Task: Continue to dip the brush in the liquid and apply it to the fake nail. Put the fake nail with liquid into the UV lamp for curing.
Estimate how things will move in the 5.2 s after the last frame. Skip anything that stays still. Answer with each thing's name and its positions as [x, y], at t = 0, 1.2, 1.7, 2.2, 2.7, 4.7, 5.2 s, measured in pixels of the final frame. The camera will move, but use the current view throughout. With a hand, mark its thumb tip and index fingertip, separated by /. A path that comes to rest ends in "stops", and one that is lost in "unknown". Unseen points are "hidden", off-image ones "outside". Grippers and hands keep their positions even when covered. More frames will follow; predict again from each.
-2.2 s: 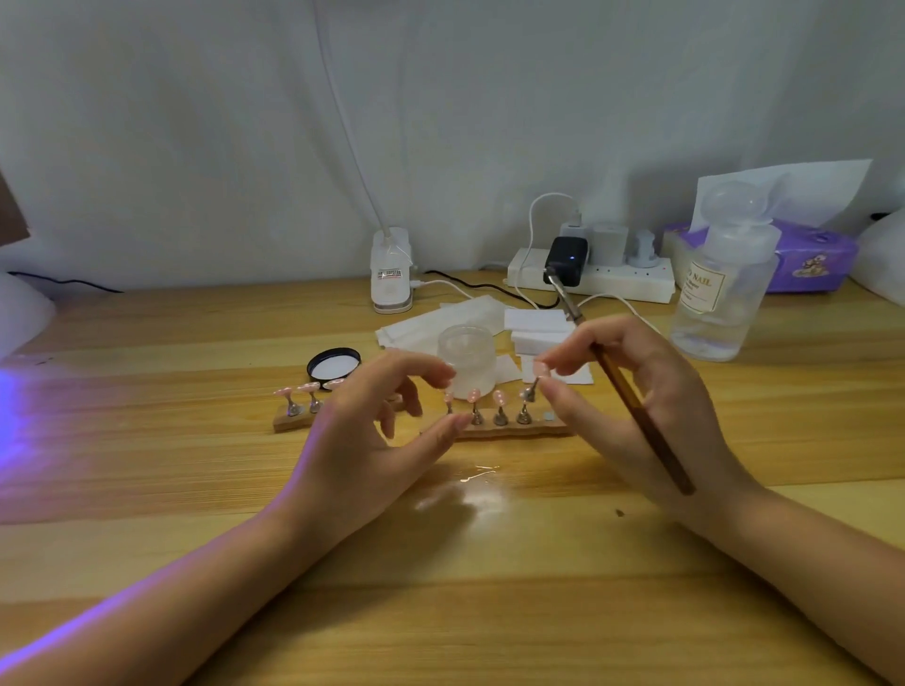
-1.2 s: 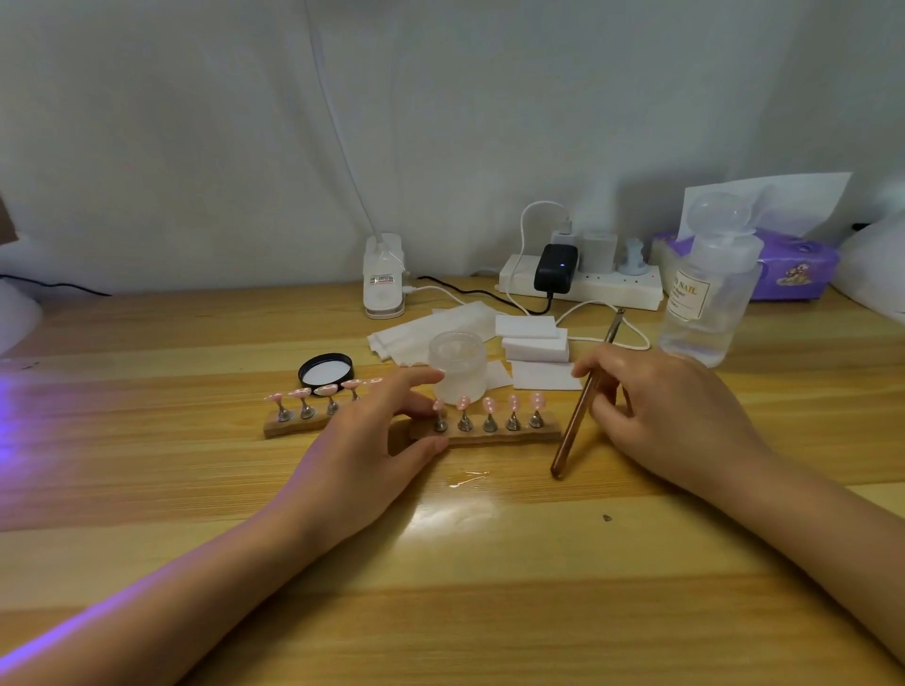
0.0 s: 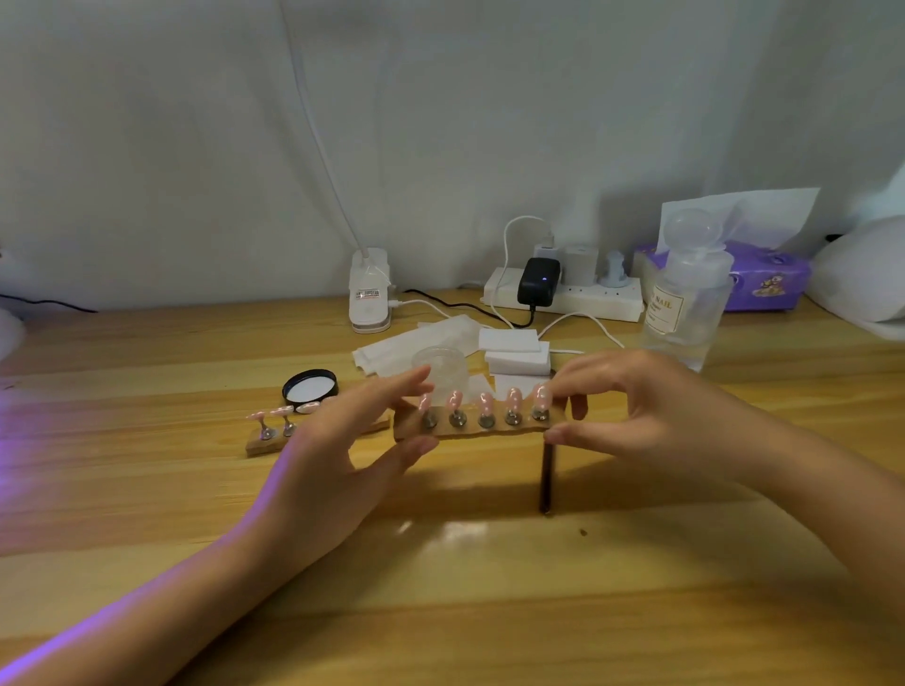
wooden holder with pink fake nails: [481, 419] outside [861, 331] [860, 330] [862, 327] hidden hidden
pink fake nail on metal stand: [542, 405] outside [893, 317] [892, 317] [896, 312] hidden hidden
left hand: [434, 445]/[427, 361] [889, 350]/[872, 341] [846, 331]/[832, 326] [848, 331]/[829, 327] [844, 329]/[837, 327] unknown
right hand: [539, 438]/[515, 400] outside unknown

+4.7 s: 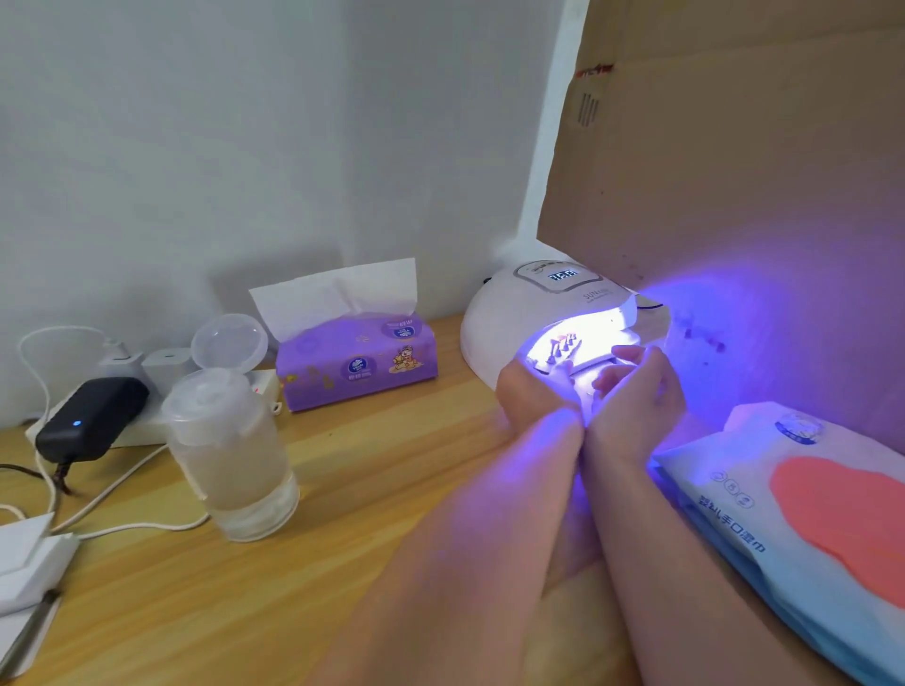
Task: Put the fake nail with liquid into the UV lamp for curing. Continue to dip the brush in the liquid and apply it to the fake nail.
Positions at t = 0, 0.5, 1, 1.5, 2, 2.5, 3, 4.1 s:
brown-handled nail brush: [17, 652] [17, 652] [17, 652] [17, 652] [17, 652] [17, 652] [17, 652] outside
right hand: [641, 353]/[611, 358] [657, 354]/[623, 353] [632, 353]/[606, 354] [628, 346]/[603, 339] [563, 272]/[543, 263] [569, 276]/[549, 276] [497, 194]/[509, 157] outside

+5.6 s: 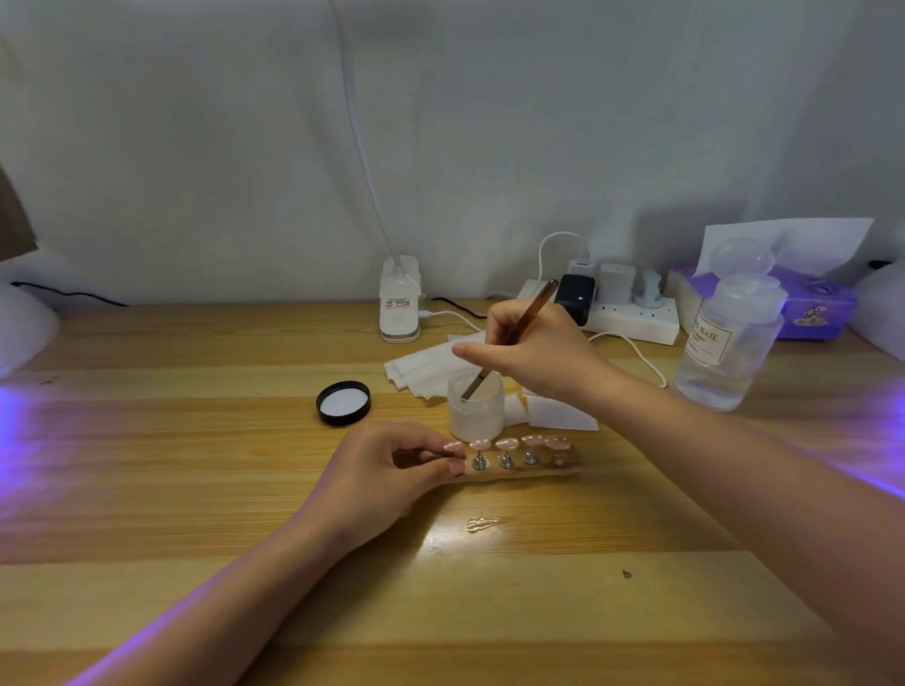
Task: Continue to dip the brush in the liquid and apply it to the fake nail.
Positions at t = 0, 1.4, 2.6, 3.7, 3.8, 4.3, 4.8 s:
brown-handled nail brush: [511, 338] [595, 338] [608, 492] [606, 483] stops
left hand: [465, 466]/[472, 450] [464, 465]/[462, 466] [461, 467]/[471, 456] [461, 463]/[468, 456] [461, 464]/[470, 456] [464, 466]/[469, 453] [465, 465]/[464, 451]
right hand: [447, 344]/[479, 355] [547, 308]/[563, 345] [549, 435]/[503, 474] [557, 428]/[502, 463] [548, 431]/[498, 459] [542, 437]/[497, 475] [552, 429]/[500, 453]

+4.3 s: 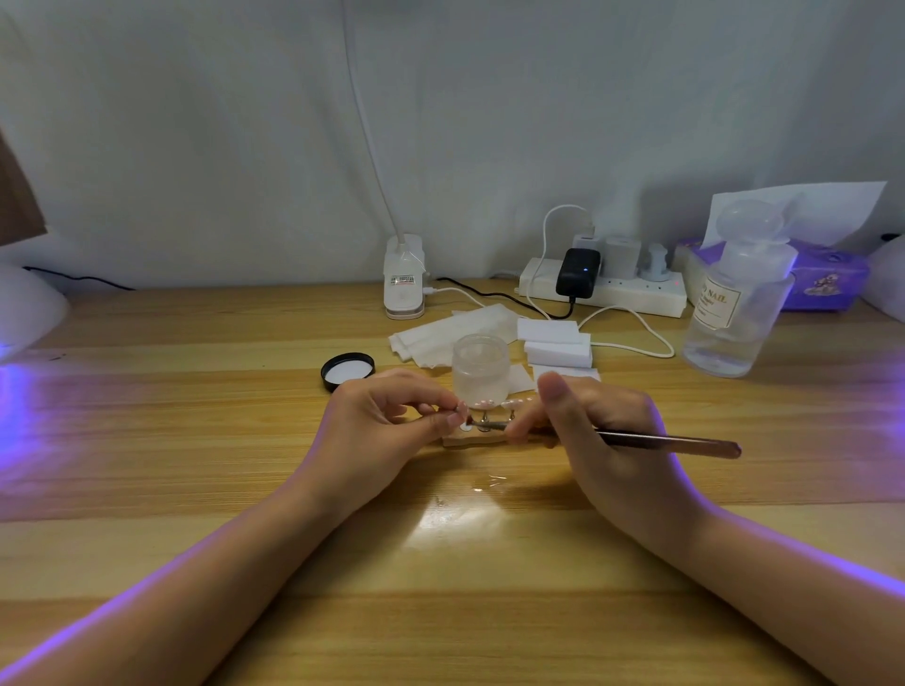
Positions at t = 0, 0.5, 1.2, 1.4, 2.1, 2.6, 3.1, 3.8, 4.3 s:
right hand: [547, 379]/[502, 425] [557, 370]/[505, 406] [555, 377]/[502, 424] [538, 384]/[495, 421] [538, 381]/[497, 420] [535, 384]/[495, 423] [537, 383]/[496, 428] [543, 376]/[499, 415] [552, 375]/[503, 423]

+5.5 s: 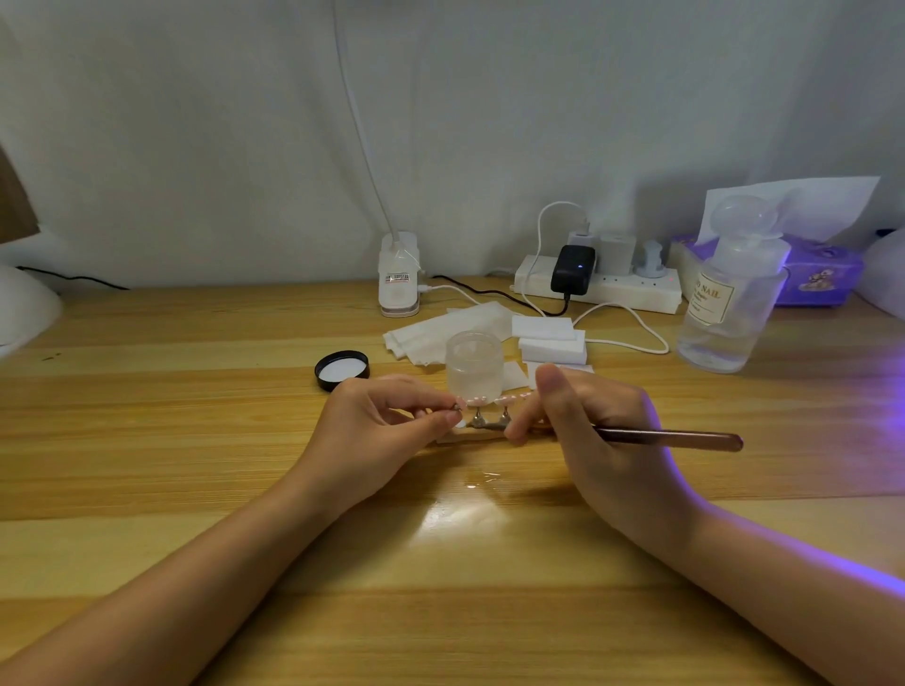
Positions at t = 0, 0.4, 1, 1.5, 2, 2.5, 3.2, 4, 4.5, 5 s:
brown-handled nail brush: [605, 434] [604, 431] [605, 427] [618, 420] [625, 412] [633, 376] [614, 380] [557, 283] [490, 297] [492, 305]
pink fake nail on metal stand: [478, 413] [478, 413] [478, 413] [478, 413] [478, 413] [478, 413] [479, 416] [444, 360] stops
left hand: [461, 418]/[469, 401] [460, 421]/[469, 404] [462, 417]/[472, 400] [465, 414]/[472, 401] [471, 418]/[470, 407] [483, 426]/[481, 404] [494, 423]/[494, 406] [451, 375]/[457, 353] stops
right hand: [547, 365]/[502, 422] [550, 369]/[502, 425] [552, 361]/[501, 408] [552, 349]/[516, 419] [569, 342]/[521, 405] [582, 316]/[563, 330] [571, 327]/[550, 344] [478, 272]/[510, 299] [436, 328]/[472, 325] [438, 325]/[473, 326]

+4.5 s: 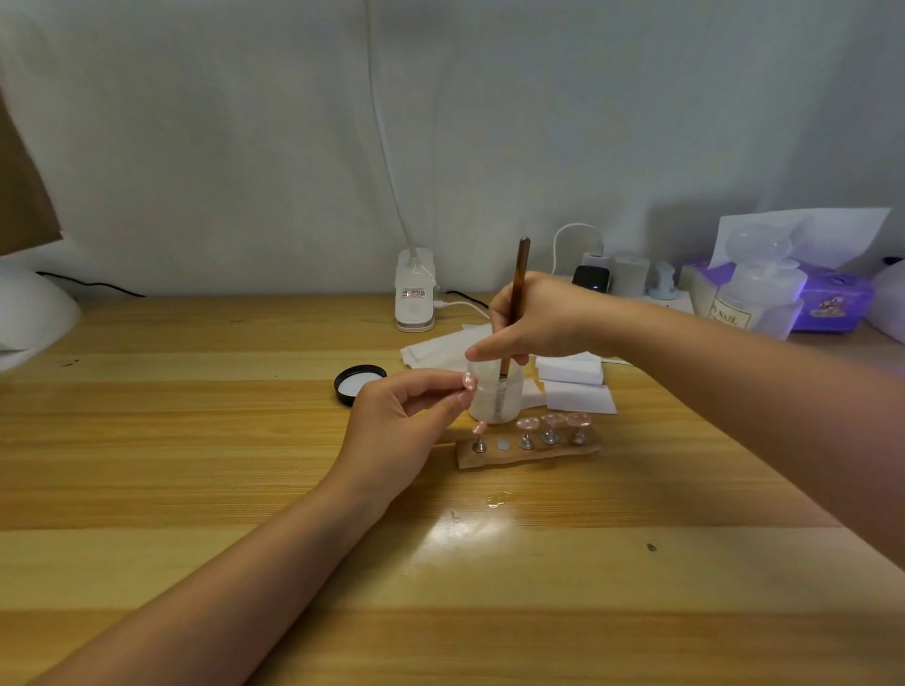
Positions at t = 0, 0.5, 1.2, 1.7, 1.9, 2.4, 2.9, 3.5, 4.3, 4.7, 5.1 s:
brown-handled nail brush: [513, 318] [514, 325] [598, 307] [664, 380] [648, 441] [652, 452] [658, 451] [641, 451] [668, 448] [635, 436] [626, 463]
pink fake nail on metal stand: [468, 382] [469, 383] [472, 384] [484, 384] [491, 388] [495, 393] stops
left hand: [473, 394]/[479, 374] [474, 392]/[480, 372] [474, 394]/[479, 377] [483, 398]/[496, 374] [483, 399]/[502, 370] [483, 401]/[504, 373] [484, 404]/[508, 379] [486, 405]/[513, 383] [483, 400]/[509, 385] [492, 401]/[501, 385] [493, 405]/[503, 385]
right hand: [458, 346]/[495, 345] [460, 343]/[496, 346] [543, 288]/[567, 315] [602, 327]/[584, 342] [580, 377]/[550, 398] [614, 376]/[549, 417] [623, 374]/[559, 414] [596, 378]/[539, 404] [612, 372]/[564, 417] [563, 386]/[566, 380] [579, 393]/[533, 420]

